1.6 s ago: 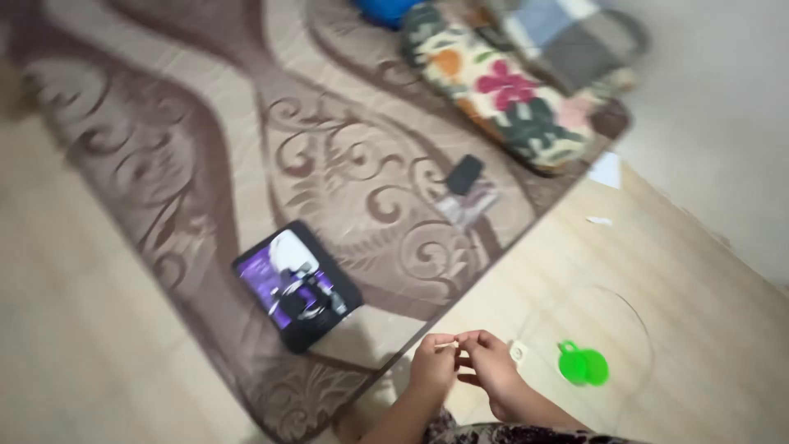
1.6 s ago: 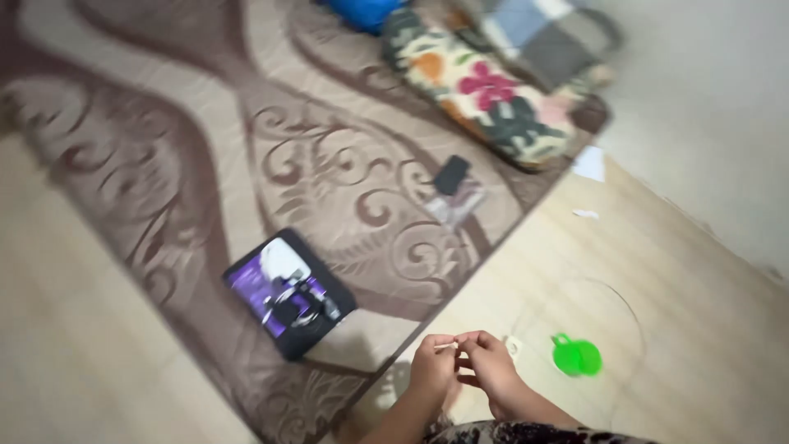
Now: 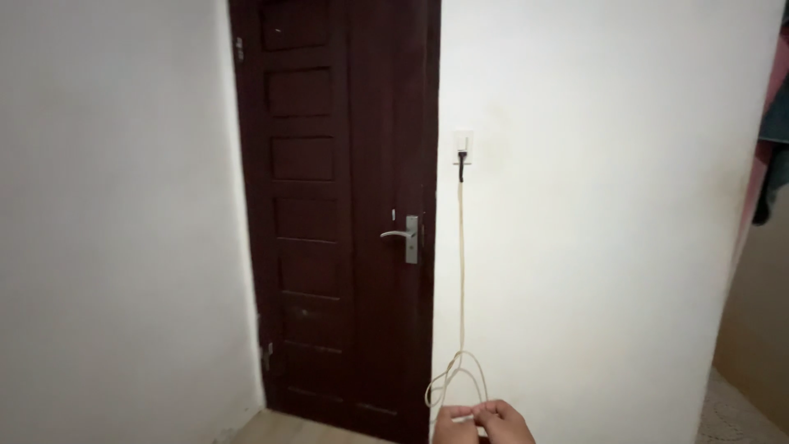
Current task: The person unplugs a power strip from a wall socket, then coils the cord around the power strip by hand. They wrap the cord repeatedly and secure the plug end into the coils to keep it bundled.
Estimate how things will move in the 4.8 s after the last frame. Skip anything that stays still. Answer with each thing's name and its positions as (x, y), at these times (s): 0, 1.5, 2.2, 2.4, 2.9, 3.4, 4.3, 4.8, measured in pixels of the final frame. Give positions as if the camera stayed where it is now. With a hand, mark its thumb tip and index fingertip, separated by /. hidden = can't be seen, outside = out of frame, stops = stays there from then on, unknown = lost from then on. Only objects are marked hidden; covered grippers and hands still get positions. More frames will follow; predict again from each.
cream power strip with cord and black plug: (462, 358) (564, 160) (585, 131) (588, 131) (581, 167) (649, 242) outside outside
left hand: (465, 404)/(468, 400) (552, 174)/(540, 156) (573, 182)/(574, 174) (578, 186)/(582, 181) (586, 215)/(592, 217) (617, 333)/(629, 349) outside outside
right hand: (482, 412)/(483, 418) (543, 120)/(572, 110) (581, 80)/(594, 90) (584, 80)/(593, 97) (572, 113)/(579, 124) (643, 151)/(645, 170) outside unknown

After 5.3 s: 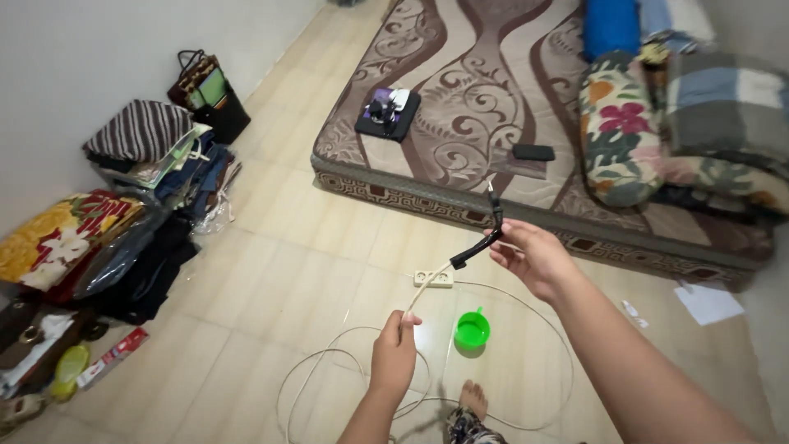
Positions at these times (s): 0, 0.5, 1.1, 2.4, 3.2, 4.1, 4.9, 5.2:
cream power strip with cord and black plug: (433, 279) (423, 251) (425, 273) (456, 288) (502, 292) (316, 416) outside outside
left hand: (409, 316)/(416, 326) (393, 287)/(393, 281) (400, 311)/(396, 309) (444, 321)/(425, 303) (511, 327)/(489, 285) (330, 395)/(234, 389) outside outside
right hand: (507, 228)/(498, 225) (482, 241)/(471, 232) (448, 297)/(445, 300) (473, 299)/(464, 281) (509, 321)/(501, 266) (381, 313)/(369, 329) outside outside

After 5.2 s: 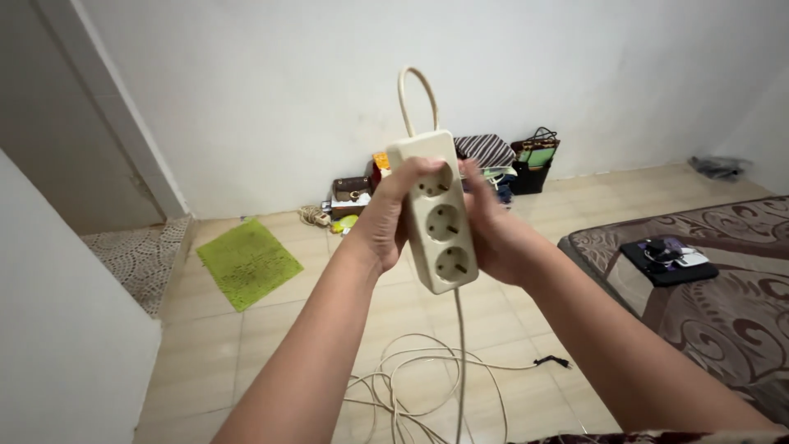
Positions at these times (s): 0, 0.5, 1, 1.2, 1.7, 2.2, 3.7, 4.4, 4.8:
cream power strip with cord and black plug: (435, 212) (482, 208) (658, 285) (712, 311) (710, 300) (620, 352) (565, 319) (585, 244) (590, 279)
left hand: (434, 165)/(453, 162) (473, 181)/(492, 169) (682, 237)/(711, 253) (733, 256)/(768, 269) (721, 252)/(682, 231) (592, 371)/(605, 331) (518, 341)/(543, 303) (618, 233)/(605, 262) (618, 310)/(565, 300)
right hand: (449, 172)/(426, 196) (508, 211)/(477, 213) (683, 272)/(641, 269) (756, 300)/(687, 292) (783, 283)/(681, 301) (630, 313)/(633, 351) (642, 302)/(633, 290) (630, 319)/(630, 326) (627, 335)/(624, 318)

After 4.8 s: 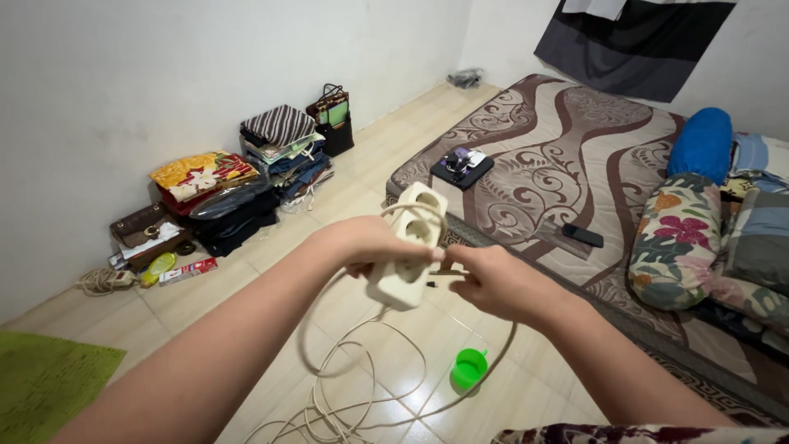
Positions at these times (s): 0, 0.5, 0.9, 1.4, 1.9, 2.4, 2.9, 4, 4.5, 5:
cream power strip with cord and black plug: (409, 244) (423, 248) (399, 290) (343, 257) (348, 215) (402, 216) (420, 207) (438, 211) (324, 130) (371, 231)
left hand: (437, 264)/(398, 269) (403, 286)/(406, 218) (394, 316)/(411, 297) (331, 251)/(376, 232) (331, 184)/(373, 197) (409, 205)/(410, 222) (441, 236)/(411, 219) (426, 207)/(423, 232) (291, 126)/(303, 150) (374, 238)/(370, 198)
right hand: (450, 281)/(444, 267) (450, 284)/(451, 268) (436, 256)/(431, 215) (480, 228)/(482, 234) (452, 219)/(451, 244) (461, 227)/(455, 235) (450, 196)/(463, 185) (428, 227)/(436, 234) (427, 287)/(449, 287) (405, 231)/(405, 238)

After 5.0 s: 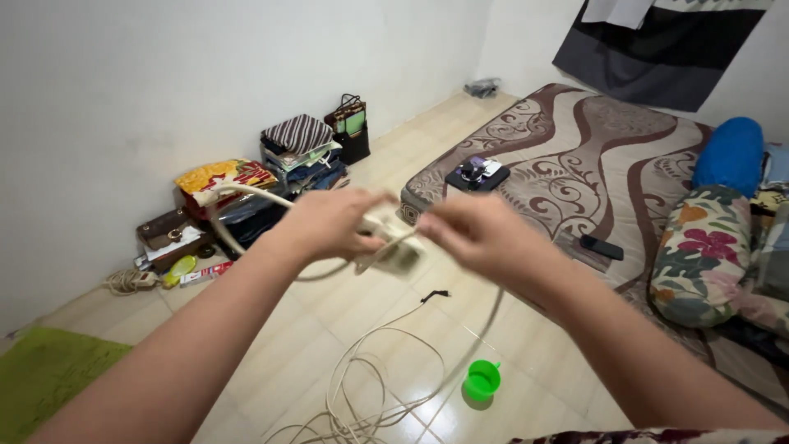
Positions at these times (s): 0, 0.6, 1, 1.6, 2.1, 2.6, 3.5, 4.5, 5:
cream power strip with cord and black plug: (385, 241) (486, 193) (392, 89) (426, 305) (411, 140) (402, 243) (390, 133) (392, 237) (412, 270)
left hand: (387, 248)/(385, 208) (434, 170)/(450, 191) (353, 95)/(380, 118) (422, 278)/(421, 258) (356, 138)/(397, 153) (405, 257)/(390, 218) (353, 145)/(353, 137) (387, 243)/(387, 199) (405, 262)/(408, 228)
right hand: (419, 242)/(419, 249) (448, 178)/(442, 185) (455, 234)/(448, 293) (431, 193)/(447, 216) (442, 194)/(440, 236) (430, 282)/(454, 287) (441, 252)/(440, 296) (426, 240)/(445, 255) (418, 221)/(434, 230)

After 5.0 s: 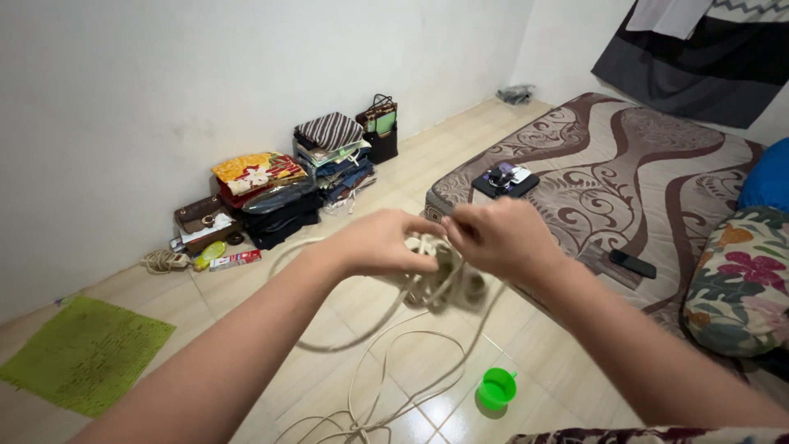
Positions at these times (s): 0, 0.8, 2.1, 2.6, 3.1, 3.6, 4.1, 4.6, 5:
cream power strip with cord and black plug: (436, 274) (416, 189) (397, 194) (349, 321) (421, 280) (356, 252) (387, 314) (478, 316) (498, 176)
left hand: (429, 265)/(435, 231) (388, 173)/(389, 168) (342, 223)/(361, 184) (348, 338)/(331, 291) (383, 290)/(392, 250) (314, 260)/(331, 265) (387, 314)/(368, 294) (436, 287)/(452, 277) (448, 181)/(475, 187)
right hand: (446, 225)/(461, 235) (431, 266)/(448, 271) (400, 220)/(407, 252) (409, 323)/(435, 346) (361, 231)/(389, 254) (421, 313)/(437, 343) (397, 340)/(419, 348) (443, 219)/(454, 244) (537, 286)/(517, 336)

